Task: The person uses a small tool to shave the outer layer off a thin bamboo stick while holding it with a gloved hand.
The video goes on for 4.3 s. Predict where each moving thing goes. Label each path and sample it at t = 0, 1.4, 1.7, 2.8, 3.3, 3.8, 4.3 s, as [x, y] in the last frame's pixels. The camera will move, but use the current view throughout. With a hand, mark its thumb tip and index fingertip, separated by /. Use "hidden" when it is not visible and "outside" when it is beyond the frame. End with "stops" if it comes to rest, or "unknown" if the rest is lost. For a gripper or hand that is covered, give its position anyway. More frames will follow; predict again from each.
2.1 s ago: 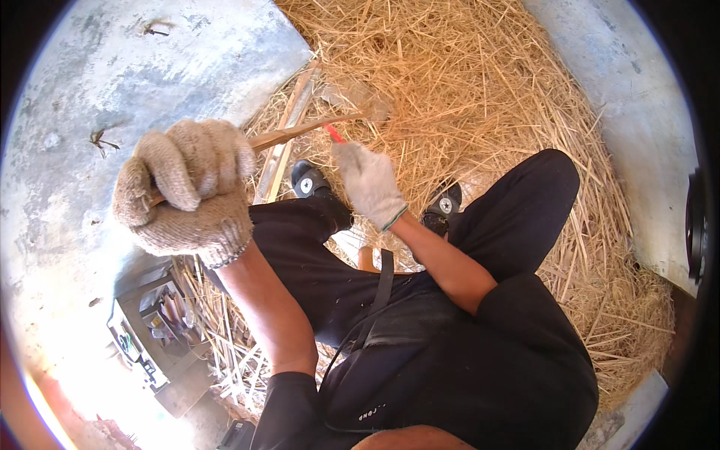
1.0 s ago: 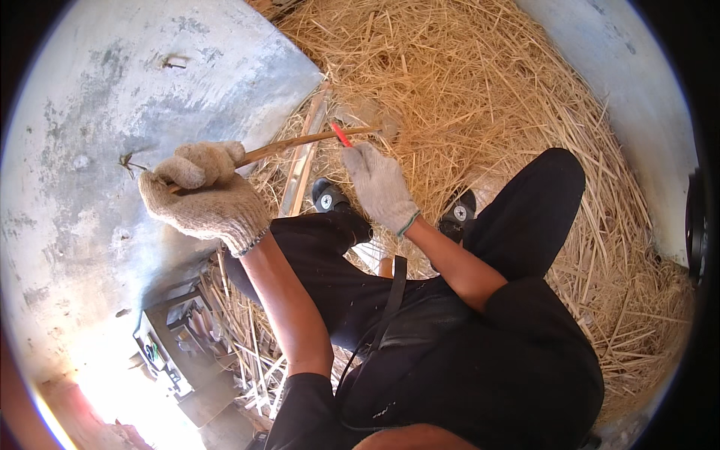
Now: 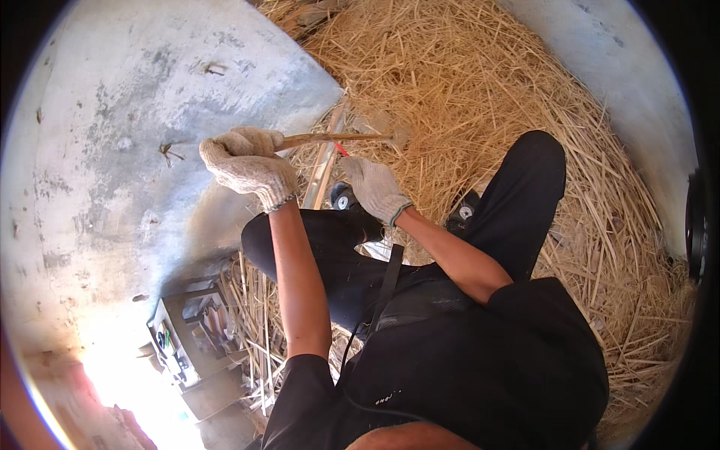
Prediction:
thin bamboo stick: [319, 137] [342, 124] [334, 125] [331, 130] [325, 141] [327, 139] [335, 142]
small red-handled knife: [342, 151] [391, 147] [375, 142] [380, 148] [354, 142] [358, 153] [370, 151]
left hand: [217, 138]/[237, 157] [235, 118]/[280, 152] [220, 123]/[259, 157] [210, 140]/[246, 165] [225, 149]/[261, 177] [226, 160]/[263, 189] [228, 162]/[262, 189]
right hand: [345, 162]/[351, 164] [387, 152]/[392, 165] [378, 150]/[386, 157] [378, 155]/[388, 167] [361, 145]/[366, 161] [362, 162]/[370, 174] [367, 158]/[376, 172]

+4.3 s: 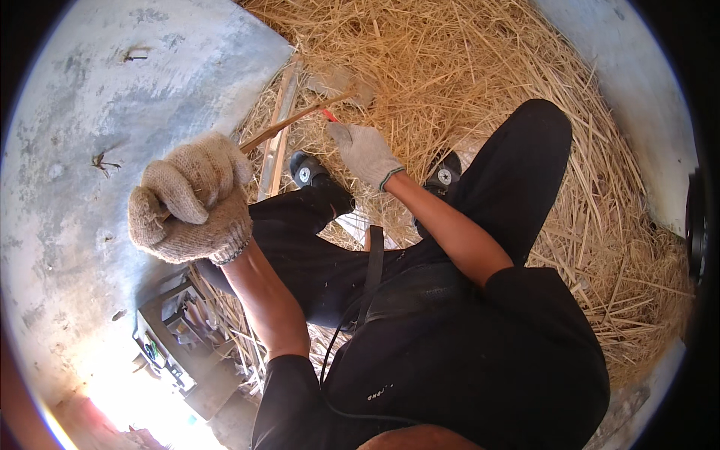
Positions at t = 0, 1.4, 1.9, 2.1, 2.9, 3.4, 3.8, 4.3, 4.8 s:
thin bamboo stick: [278, 128] [280, 130] [285, 134] [286, 134] [288, 127] [277, 140] [287, 129] [271, 135] [265, 138]
small red-handled knife: [330, 117] [336, 123] [349, 126] [322, 133] [367, 134] [345, 119] [352, 120] [348, 121] [372, 139]
left hand: [130, 201]/[188, 219] [117, 198]/[179, 221] [127, 209]/[197, 230] [132, 212]/[199, 237] [121, 205]/[189, 231] [131, 222]/[196, 243] [136, 222]/[206, 242] [128, 220]/[205, 239] [126, 222]/[203, 232]
right hand: [326, 127]/[338, 141] [335, 139]/[346, 140] [349, 135]/[361, 138] [329, 143]/[342, 144] [363, 139]/[374, 148] [342, 131]/[353, 141] [348, 128]/[356, 140] [345, 135]/[354, 144] [361, 141]/[366, 139]

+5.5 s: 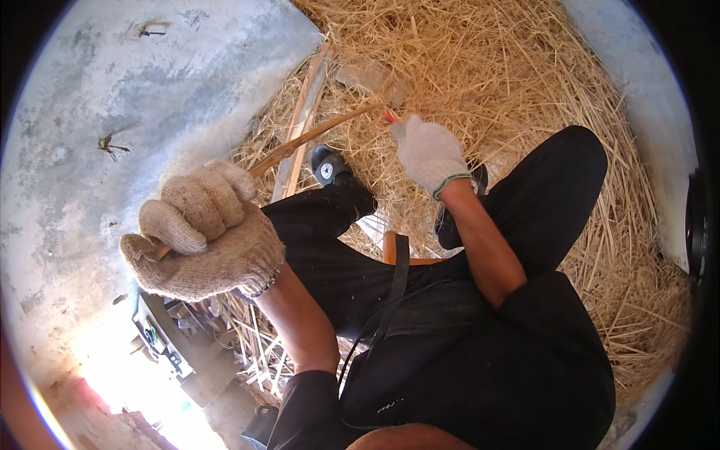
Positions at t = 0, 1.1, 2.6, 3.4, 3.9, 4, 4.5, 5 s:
thin bamboo stick: [290, 146] [305, 159] [336, 146] [336, 133] [344, 145] [330, 146] [347, 133] [330, 133]
small red-handled knife: [389, 117] [349, 118] [391, 120] [405, 91] [399, 101] [404, 87] [400, 133] [377, 120]
left hand: [120, 243]/[203, 258] [133, 249]/[218, 259] [125, 238]/[215, 248] [128, 223]/[213, 239] [127, 216]/[235, 232] [118, 251]/[221, 264] [132, 221]/[236, 235] [131, 218]/[217, 229]
right hand: [394, 124]/[412, 126] [361, 140]/[364, 147] [393, 130]/[405, 142] [413, 100]/[406, 121] [400, 114]/[407, 125] [405, 98]/[408, 111] [392, 132]/[400, 139] [376, 130]/[384, 142]

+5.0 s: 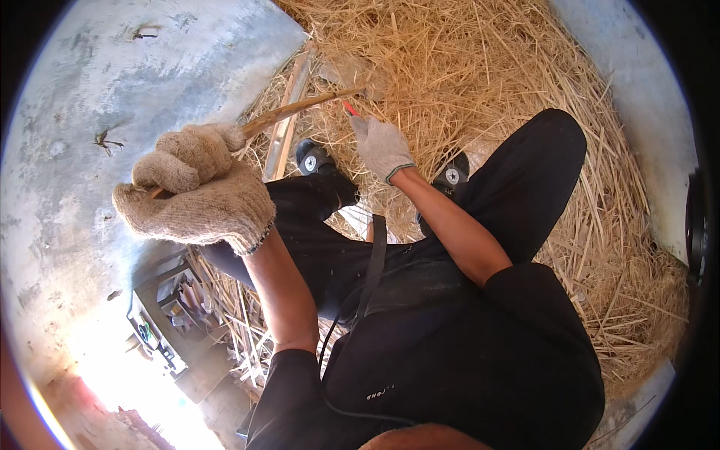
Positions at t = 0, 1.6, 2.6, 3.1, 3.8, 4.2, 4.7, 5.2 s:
thin bamboo stick: [283, 112] [264, 124] [272, 127] [269, 126] [275, 128] [266, 128] [288, 129] [272, 139]
small red-handled knife: [351, 110] [322, 119] [338, 105] [343, 101] [347, 109] [359, 100] [366, 106] [327, 115]
left hand: [122, 187]/[190, 196] [126, 200]/[188, 214] [125, 196]/[184, 207] [131, 200]/[197, 213] [126, 205]/[187, 217] [118, 201]/[173, 209] [127, 208]/[192, 218] [130, 213]/[190, 221]
right hand: [350, 119]/[360, 131] [330, 134]/[344, 145] [341, 119]/[351, 128] [344, 113]/[355, 124] [348, 116]/[359, 128] [364, 98]/[365, 125] [359, 111]/[371, 123] [335, 124]/[347, 131]

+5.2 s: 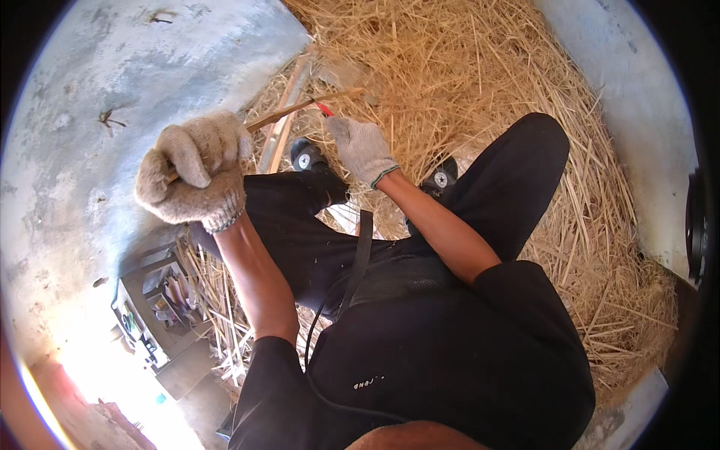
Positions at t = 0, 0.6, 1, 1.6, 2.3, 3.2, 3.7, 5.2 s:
thin bamboo stick: [281, 114] [294, 95] [301, 96] [313, 98] [309, 92] [297, 99] [292, 97] [302, 92]
small red-handled knife: [326, 111] [320, 112] [331, 109] [331, 110] [365, 103] [356, 91] [362, 102] [357, 102]
left hand: [141, 165]/[195, 182] [133, 154]/[210, 145] [145, 147]/[215, 160] [143, 159]/[214, 163] [129, 157]/[211, 155] [146, 151]/[199, 180] [142, 151]/[193, 177] [133, 152]/[208, 169]
right hand: [334, 119]/[344, 128] [326, 130]/[334, 131] [330, 123]/[341, 122] [331, 120]/[343, 129] [364, 111]/[372, 123] [353, 103]/[358, 116] [361, 105]/[376, 119] [352, 103]/[365, 118]

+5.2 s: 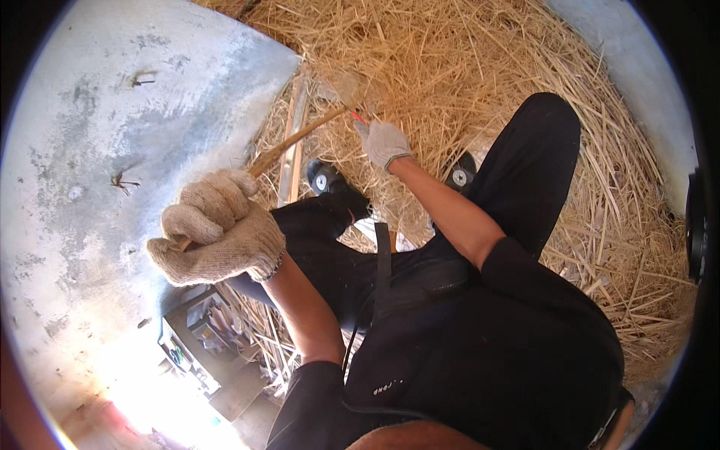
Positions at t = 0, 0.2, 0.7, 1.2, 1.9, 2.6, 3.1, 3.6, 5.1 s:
thin bamboo stick: [285, 145] [283, 149] [296, 149] [294, 158] [300, 160] [300, 163] [279, 166] [279, 177] [281, 167]
small red-handled knife: [359, 117] [345, 109] [358, 100] [343, 136] [358, 129] [371, 123] [322, 152] [356, 135] [358, 109]
left hand: [144, 241]/[215, 240] [145, 239]/[212, 243] [169, 244]/[232, 249] [188, 263]/[246, 261] [183, 247]/[244, 253] [180, 248]/[234, 247] [178, 267]/[224, 268] [189, 271]/[231, 272] [175, 262]/[216, 261]
right hand: [353, 120]/[370, 131] [346, 109]/[359, 124] [354, 109]/[366, 121] [343, 147]/[351, 155] [352, 137]/[362, 147] [372, 129]/[384, 145] [323, 168]/[337, 166] [356, 148]/[372, 148] [356, 114]/[369, 129]

